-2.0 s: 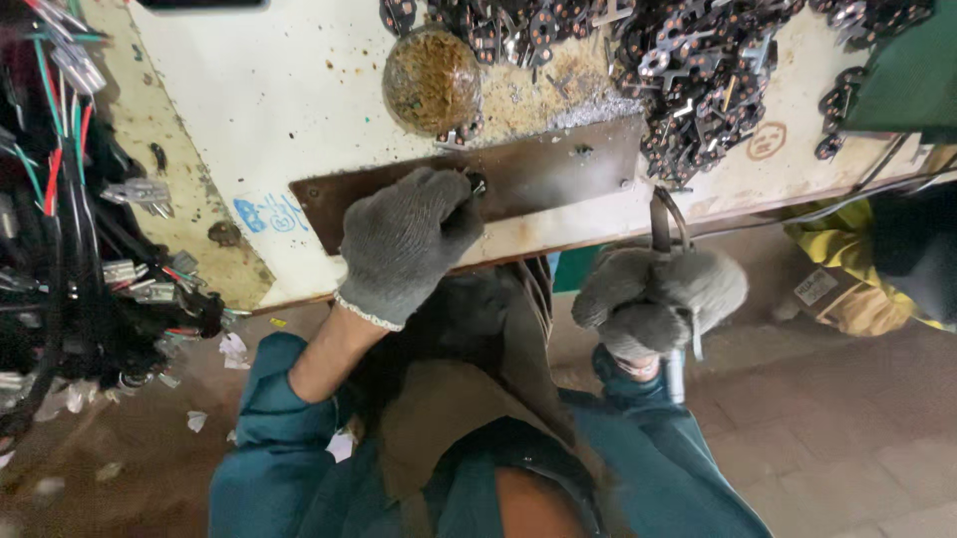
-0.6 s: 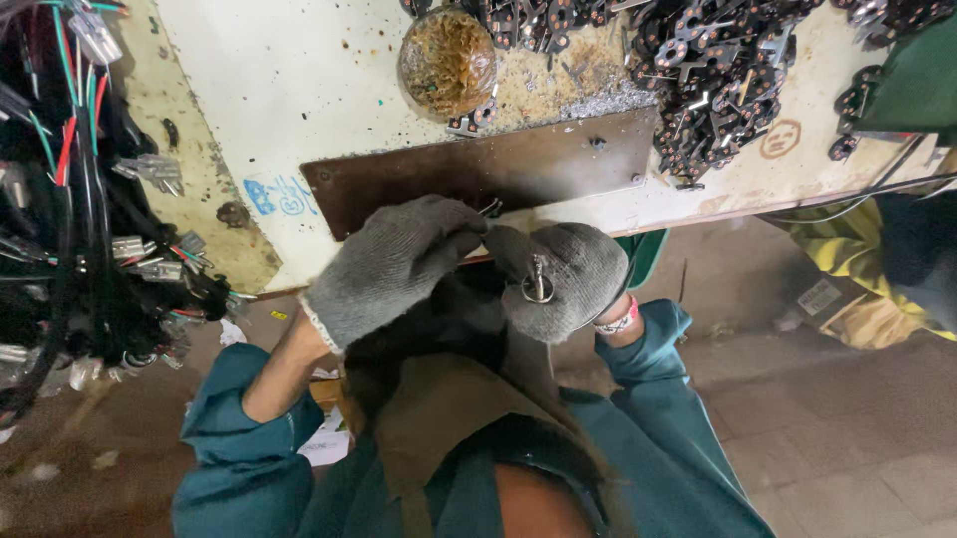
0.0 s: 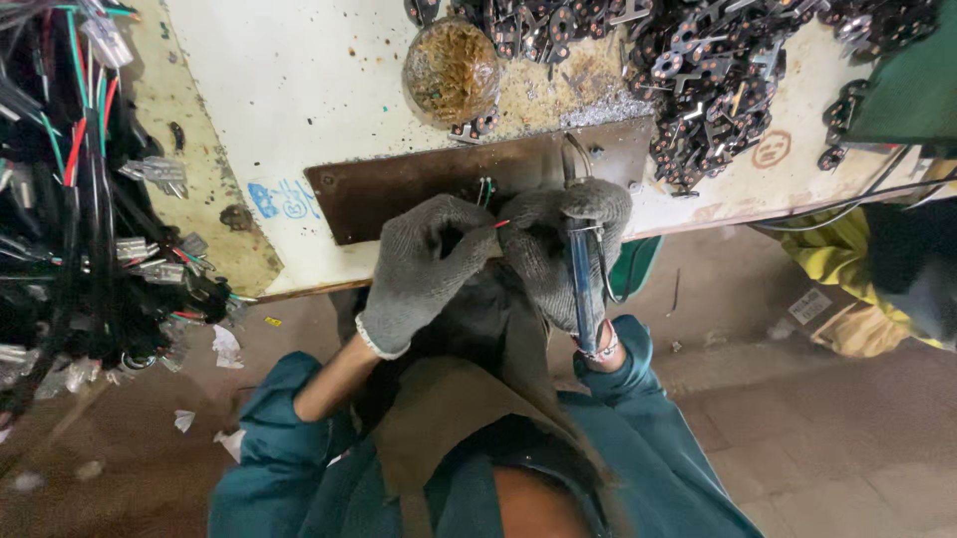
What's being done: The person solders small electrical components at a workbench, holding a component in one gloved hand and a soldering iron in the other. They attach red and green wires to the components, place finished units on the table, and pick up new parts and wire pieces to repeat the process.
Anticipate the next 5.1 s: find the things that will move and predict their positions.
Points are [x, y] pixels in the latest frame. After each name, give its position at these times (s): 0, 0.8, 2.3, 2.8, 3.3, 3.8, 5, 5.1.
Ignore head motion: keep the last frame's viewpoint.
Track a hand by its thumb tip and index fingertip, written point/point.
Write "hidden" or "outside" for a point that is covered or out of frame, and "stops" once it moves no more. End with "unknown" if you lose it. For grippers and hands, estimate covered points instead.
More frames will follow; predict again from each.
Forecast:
blue-handled soldering iron: [580, 254] [576, 254] [564, 280] [555, 292] [559, 286] [555, 295] [603, 255] [620, 189]
black cable with red and green wires: [476, 221] [438, 215] [469, 213] hidden hidden hidden hidden hidden
left hand: [483, 238]/[482, 230] [448, 231]/[445, 210] [474, 217]/[470, 200] [484, 230]/[479, 214] [484, 226]/[474, 210] [484, 237]/[474, 222] [486, 223]/[474, 219] [486, 224]/[478, 216]
right hand: [508, 237]/[518, 219] [518, 216]/[547, 214] [518, 271]/[533, 229] [526, 260]/[524, 249] [530, 249]/[531, 248] [524, 289]/[521, 269] [542, 197]/[577, 165] [551, 140]/[610, 126]

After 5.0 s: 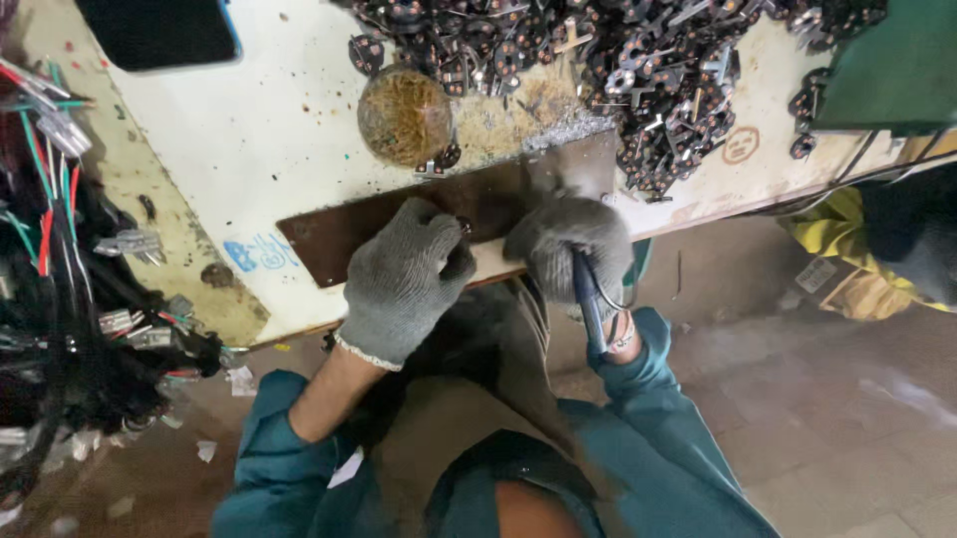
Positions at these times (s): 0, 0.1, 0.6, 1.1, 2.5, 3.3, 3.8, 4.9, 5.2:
blue-handled soldering iron: [580, 269] [586, 206] [575, 183] [607, 270] [539, 255] [572, 248] [565, 250] [547, 274] [550, 282]
black cable with red and green wires: hidden hidden hidden hidden [414, 278] [247, 243] [41, 200] stops
small round black component: [464, 227] [464, 231] [468, 227] [464, 227] [460, 236] [300, 228] [123, 219] stops
left hand: [464, 247]/[451, 245] [465, 248]/[455, 242] [467, 250]/[458, 237] [459, 249]/[447, 241] [403, 293]/[393, 260] [137, 326]/[111, 308] [64, 372]/outside [443, 292]/[442, 278] [450, 289]/[447, 275]
right hand: [515, 217]/[543, 185] [515, 163]/[567, 147] [512, 134]/[543, 111] [548, 206]/[575, 184] [491, 226]/[528, 213] [523, 222]/[562, 215] [530, 221]/[558, 207] [462, 281]/[475, 259] [466, 288]/[500, 250]

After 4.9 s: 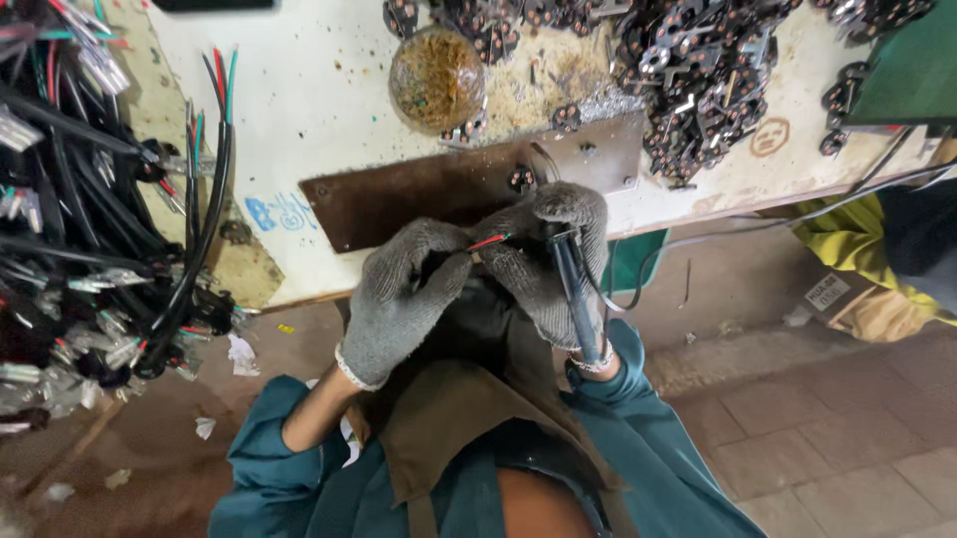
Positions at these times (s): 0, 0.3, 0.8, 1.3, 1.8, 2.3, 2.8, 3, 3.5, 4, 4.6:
blue-handled soldering iron: [565, 254] [569, 260] [571, 275] [574, 274] [575, 277] [573, 266] [577, 258] [579, 246] [588, 242] [557, 242] [568, 277]
black cable with red and green wires: [467, 248] [469, 250] [457, 251] [437, 233] [465, 253] [472, 255] [479, 257] [481, 238] [420, 216] [460, 208] [464, 195]
small round black component: [522, 179] [522, 179] [522, 179] [522, 179] [522, 179] [522, 179] [522, 179] [522, 179] [522, 179] [493, 187] [483, 183]
left hand: [458, 267]/[458, 253] [466, 263]/[464, 248] [460, 258]/[446, 225] [440, 243]/[444, 226] [458, 263]/[456, 247] [461, 268]/[458, 238] [467, 272]/[466, 257] [469, 238]/[466, 233] [432, 204]/[412, 193] [465, 213]/[452, 207] [473, 211]/[463, 194]
right hand: [479, 256]/[494, 234] [483, 262]/[521, 224] [486, 260]/[510, 240] [486, 258]/[513, 230] [477, 261]/[502, 251] [490, 265]/[528, 239] [485, 268]/[506, 240] [500, 229]/[546, 210] [542, 211]/[570, 199] [503, 220]/[534, 196] [526, 250]/[534, 232]

